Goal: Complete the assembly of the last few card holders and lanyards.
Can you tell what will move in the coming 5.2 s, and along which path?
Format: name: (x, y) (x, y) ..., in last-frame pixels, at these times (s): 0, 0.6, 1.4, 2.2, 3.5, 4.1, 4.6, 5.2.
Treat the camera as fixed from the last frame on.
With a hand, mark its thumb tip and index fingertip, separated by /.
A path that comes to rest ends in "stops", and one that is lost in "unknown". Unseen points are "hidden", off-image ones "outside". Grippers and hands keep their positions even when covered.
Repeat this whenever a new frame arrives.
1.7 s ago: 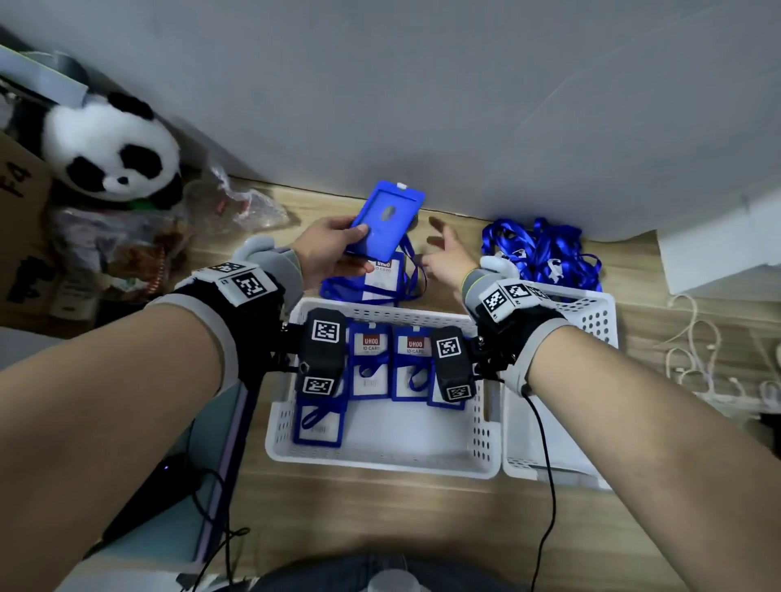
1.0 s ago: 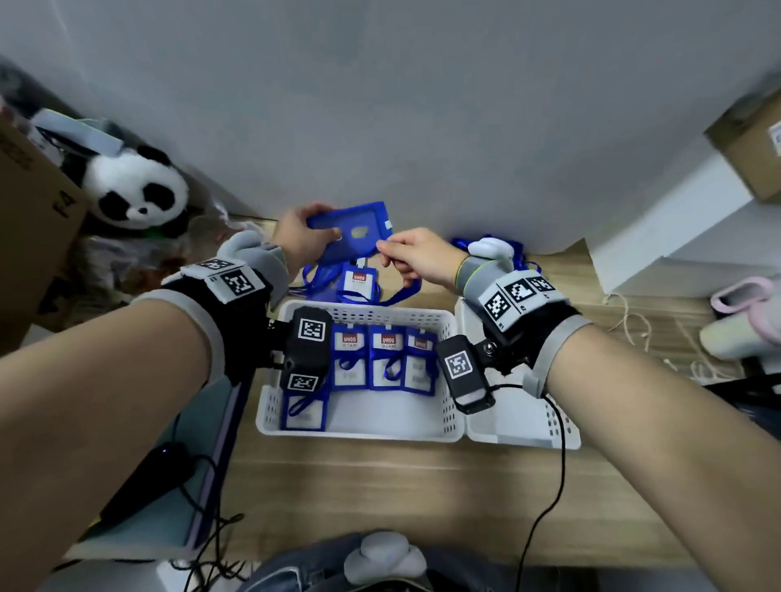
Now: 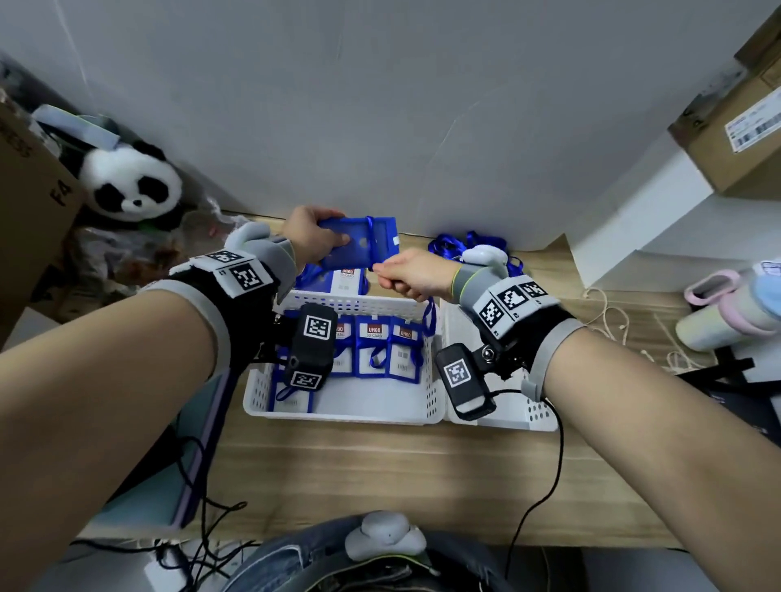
blue card holder with lanyard: (359, 243) (381, 258) (373, 257) (368, 279) (353, 273) (341, 359) (333, 381) (333, 384)
left hand: (348, 236)/(345, 217) (361, 256)/(375, 239) (371, 274)/(370, 251) (365, 285)/(371, 269) (346, 283)/(350, 267) (323, 331)/(325, 332) (311, 337)/(313, 339) (325, 335)/(321, 336)
right hand: (375, 263)/(391, 282) (400, 252)/(394, 254) (385, 234)/(399, 255) (379, 264)/(374, 258) (375, 266)/(376, 276) (364, 346)/(368, 343) (361, 363)/(356, 370) (354, 345)/(347, 349)

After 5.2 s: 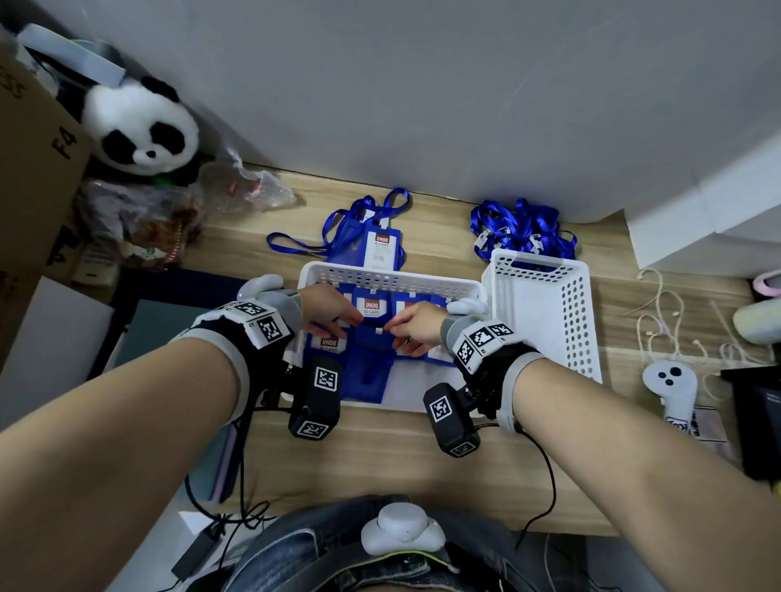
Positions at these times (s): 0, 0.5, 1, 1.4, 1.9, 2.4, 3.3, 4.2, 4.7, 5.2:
blue card holder with white card and lanyard: (381, 249) (381, 249) (381, 249) (382, 242) (398, 181) (408, 204) (412, 230) (414, 217) (423, 248) (425, 256)
left hand: (365, 317)/(359, 315) (367, 245)/(372, 256) (362, 237)/(364, 249) (371, 248)/(368, 243) (375, 179)/(376, 189) (392, 198)/(375, 167) (399, 222)/(385, 189) (400, 215)/(382, 193) (427, 272)/(420, 226) (428, 277)/(422, 231)
right hand: (393, 327)/(385, 330) (395, 260)/(391, 267) (401, 250)/(397, 259) (405, 249)/(403, 256) (417, 217)/(409, 236) (435, 179)/(443, 209) (437, 214)/(458, 243) (435, 216)/(446, 245) (430, 215)/(429, 221) (433, 223)/(439, 220)

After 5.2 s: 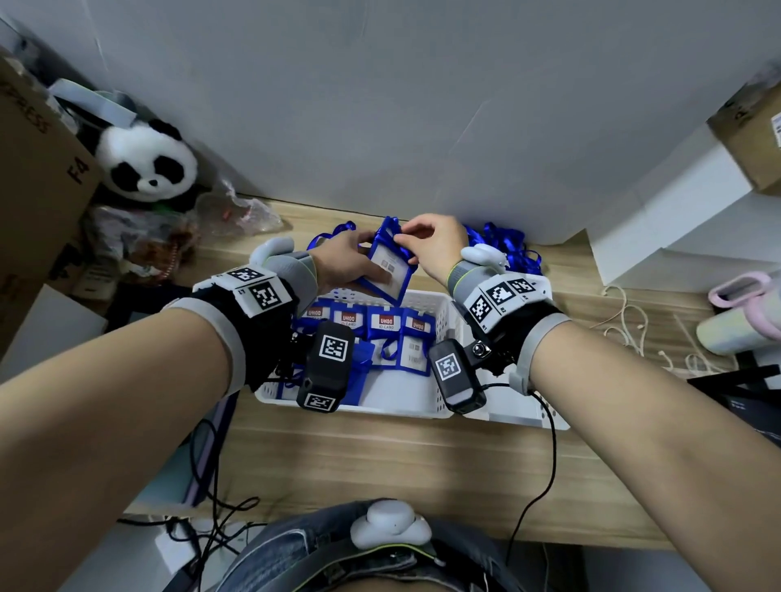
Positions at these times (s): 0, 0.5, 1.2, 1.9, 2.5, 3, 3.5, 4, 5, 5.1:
blue card holder with white card and lanyard: (388, 264) (387, 252) (388, 259) (385, 259) (369, 255) (387, 333) (387, 375) stops
left hand: (389, 280)/(387, 242) (398, 271)/(395, 238) (391, 273)/(398, 248) (387, 273)/(387, 258) (370, 274)/(364, 252) (358, 326)/(366, 313) (353, 337)/(362, 336) (349, 333)/(346, 334) (320, 253)/(319, 258) (320, 256)/(317, 260)
right hand: (395, 236)/(401, 233) (387, 245)/(385, 228) (387, 256)/(389, 241) (380, 247)/(382, 238) (405, 235)/(406, 243) (402, 317)/(403, 314) (401, 354)/(409, 353) (396, 360)/(408, 362) (362, 259)/(360, 257) (359, 259)/(353, 260)

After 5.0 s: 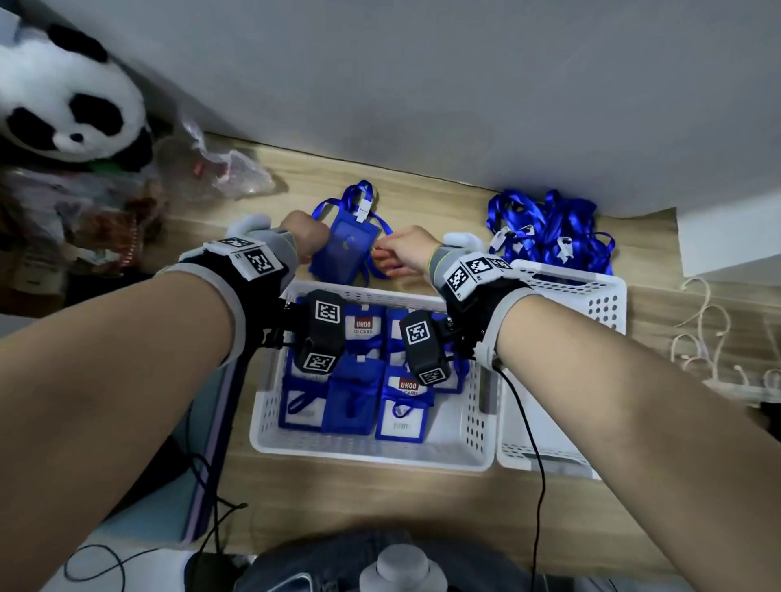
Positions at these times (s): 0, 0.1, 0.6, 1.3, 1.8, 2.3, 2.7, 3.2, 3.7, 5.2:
blue card holder with lanyard: (345, 248) (346, 249) (362, 218) (441, 205) (399, 218) (445, 248) (385, 225) (431, 234) (394, 247) (411, 282)
left hand: (326, 234)/(325, 235) (326, 237)/(322, 237) (347, 206)/(354, 207) (441, 216)/(446, 176) (381, 219)/(395, 205) (434, 263)/(453, 245) (374, 225)/(376, 201) (417, 253)/(434, 241) (396, 257)/(390, 210) (408, 288)/(431, 261)
right hand: (382, 246)/(379, 248) (378, 244)/(370, 250) (405, 240)/(411, 218) (413, 235)/(402, 232) (435, 214)/(430, 261) (473, 222)/(484, 249) (430, 265)/(450, 312) (469, 241)/(484, 261) (426, 238)/(440, 271) (424, 271)/(415, 276)

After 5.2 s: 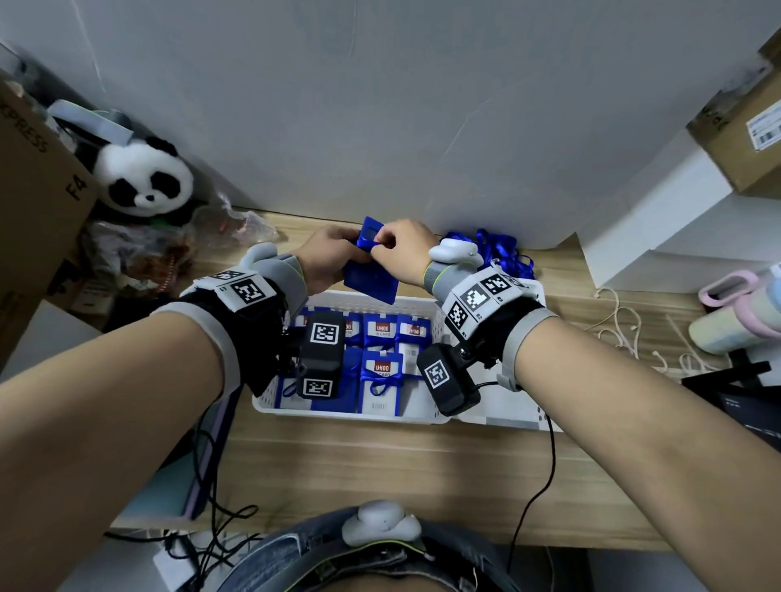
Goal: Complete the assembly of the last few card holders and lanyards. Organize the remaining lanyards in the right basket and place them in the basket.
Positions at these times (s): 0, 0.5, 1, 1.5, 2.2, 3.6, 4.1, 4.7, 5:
blue card holder with lanyard: (372, 262) (359, 274) (361, 269) (366, 271) (367, 283) (369, 277) (389, 348) (417, 385) (415, 392)
left hand: (368, 259)/(383, 244) (354, 259)/(368, 249) (352, 256)/(363, 242) (358, 255)/(372, 248) (360, 258)/(374, 245) (351, 268)/(360, 244) (376, 332)/(376, 326) (409, 366)/(405, 364) (408, 365)/(402, 367)
right hand: (378, 248)/(373, 255) (364, 268)/(380, 275) (366, 254)/(361, 254) (368, 261)/(370, 269) (374, 257)/(367, 271) (394, 261)/(394, 272) (411, 309)/(410, 309) (425, 316)/(420, 324) (424, 320)/(417, 326)

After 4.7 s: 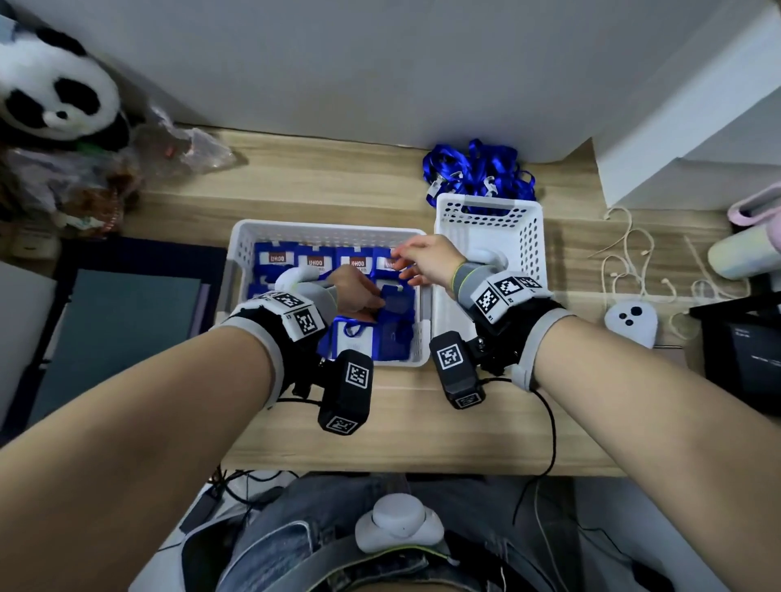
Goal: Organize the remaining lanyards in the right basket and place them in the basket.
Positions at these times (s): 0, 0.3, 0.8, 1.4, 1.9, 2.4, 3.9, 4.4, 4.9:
bunch of blue lanyards: (478, 172) (478, 172) (478, 172) (478, 172) (478, 172) (475, 170) (503, 232) (488, 295) (468, 284)
left hand: (383, 305)/(379, 303) (383, 303)/(375, 307) (345, 267)/(345, 274) (426, 179)/(427, 187) (453, 156)/(448, 161) (472, 149)/(476, 159) (506, 202)/(509, 201) (489, 257)/(480, 257) (462, 232)/(460, 239)
right hand: (400, 249)/(393, 258) (399, 253)/(390, 261) (402, 250)/(397, 260) (508, 197)/(507, 196) (521, 177)/(535, 172) (469, 171)/(474, 163) (514, 205)/(494, 206) (502, 262)/(489, 255) (467, 223)/(464, 216)

